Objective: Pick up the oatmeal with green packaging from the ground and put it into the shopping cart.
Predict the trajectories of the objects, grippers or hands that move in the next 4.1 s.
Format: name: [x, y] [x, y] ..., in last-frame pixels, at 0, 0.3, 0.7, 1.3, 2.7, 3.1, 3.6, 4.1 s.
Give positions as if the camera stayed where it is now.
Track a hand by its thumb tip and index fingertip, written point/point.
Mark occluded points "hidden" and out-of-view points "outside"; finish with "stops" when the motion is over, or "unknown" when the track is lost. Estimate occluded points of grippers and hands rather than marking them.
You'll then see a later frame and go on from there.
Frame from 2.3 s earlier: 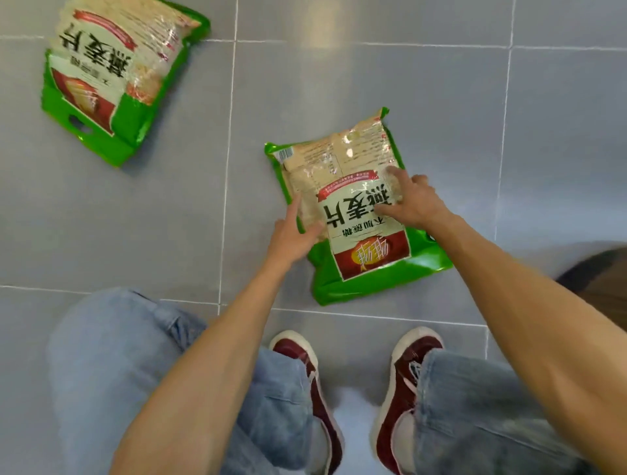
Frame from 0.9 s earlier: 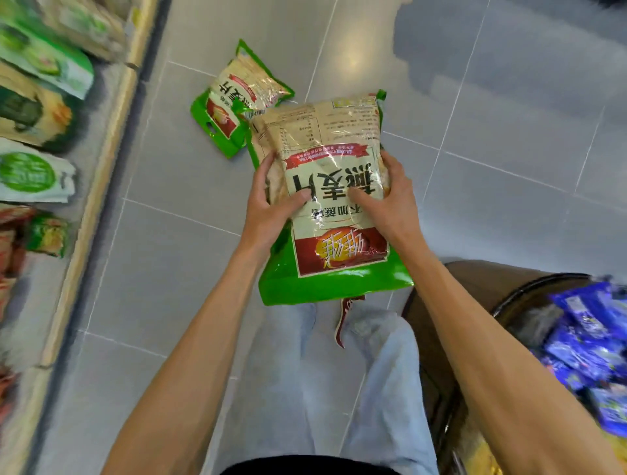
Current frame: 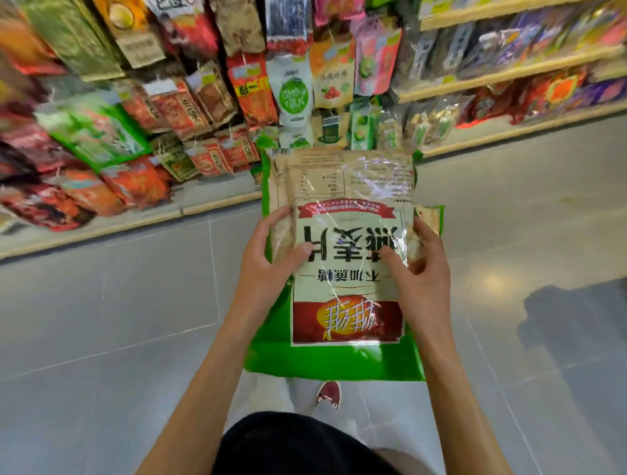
green oatmeal bag: [340, 262] [261, 261] [117, 307] outside outside outside outside outside
left hand: [310, 243]/[291, 208] [157, 279]/[128, 247] outside outside outside unknown
right hand: [383, 248]/[413, 216] [240, 256]/[255, 214] outside outside outside outside outside outside

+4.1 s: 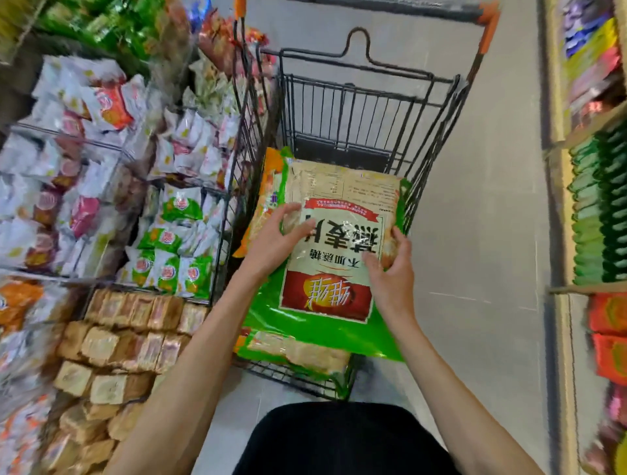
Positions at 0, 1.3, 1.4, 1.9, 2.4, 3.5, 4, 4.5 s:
green oatmeal bag: [331, 253] [344, 241] [349, 236] [360, 223] [360, 223] hidden hidden hidden
left hand: [316, 218]/[303, 202] [319, 230]/[324, 204] [306, 235]/[309, 218] [329, 229]/[333, 213] outside unknown
right hand: [364, 253]/[388, 230] [360, 240]/[377, 221] [360, 242]/[370, 234] [417, 299]/[436, 288] outside unknown

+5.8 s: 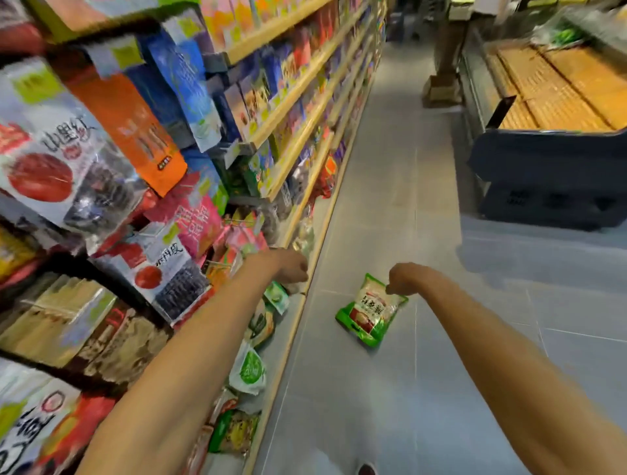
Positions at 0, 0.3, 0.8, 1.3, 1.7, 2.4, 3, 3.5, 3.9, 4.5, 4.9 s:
green oatmeal bag with handle slot: [371, 310] [371, 310] [371, 310] [371, 310] [370, 308] [375, 293] [368, 222] [337, 209] [311, 320] hidden hidden
left hand: [305, 276]/[301, 272] [330, 251]/[326, 250] [359, 259]/[358, 261] [361, 291]/[360, 283] [366, 302]/[366, 288] [368, 289]/[367, 277] [357, 219]/[348, 204] [322, 208]/[297, 191] [299, 347]/[249, 349] unknown
right hand: [384, 291]/[395, 286] [380, 268]/[392, 269] [389, 281]/[396, 284] [381, 305]/[390, 302] [375, 309]/[392, 303] [379, 291]/[395, 282] [376, 216]/[390, 197] [345, 196]/[343, 166] [308, 289]/[274, 246] unknown

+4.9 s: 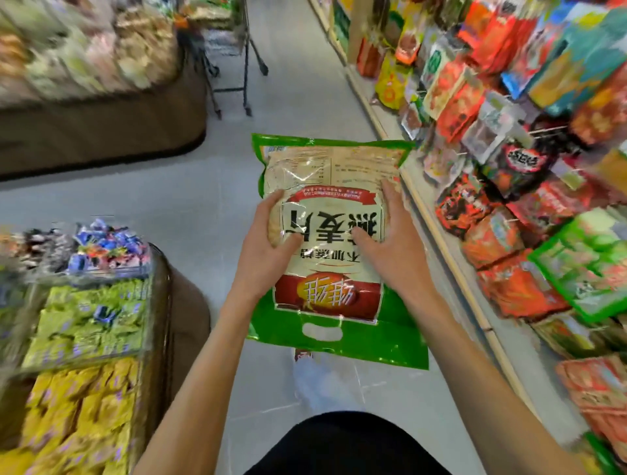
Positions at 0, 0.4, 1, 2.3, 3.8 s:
green oatmeal bag with handle slot: [333, 249] [244, 152] [192, 61] outside [201, 1]
left hand: [299, 234]/[283, 191] [211, 140]/[187, 111] [166, 52]/[148, 29] outside [194, 2]/outside
right hand: [351, 226]/[384, 177] [247, 123]/[264, 84] [194, 38]/[204, 12] outside outside

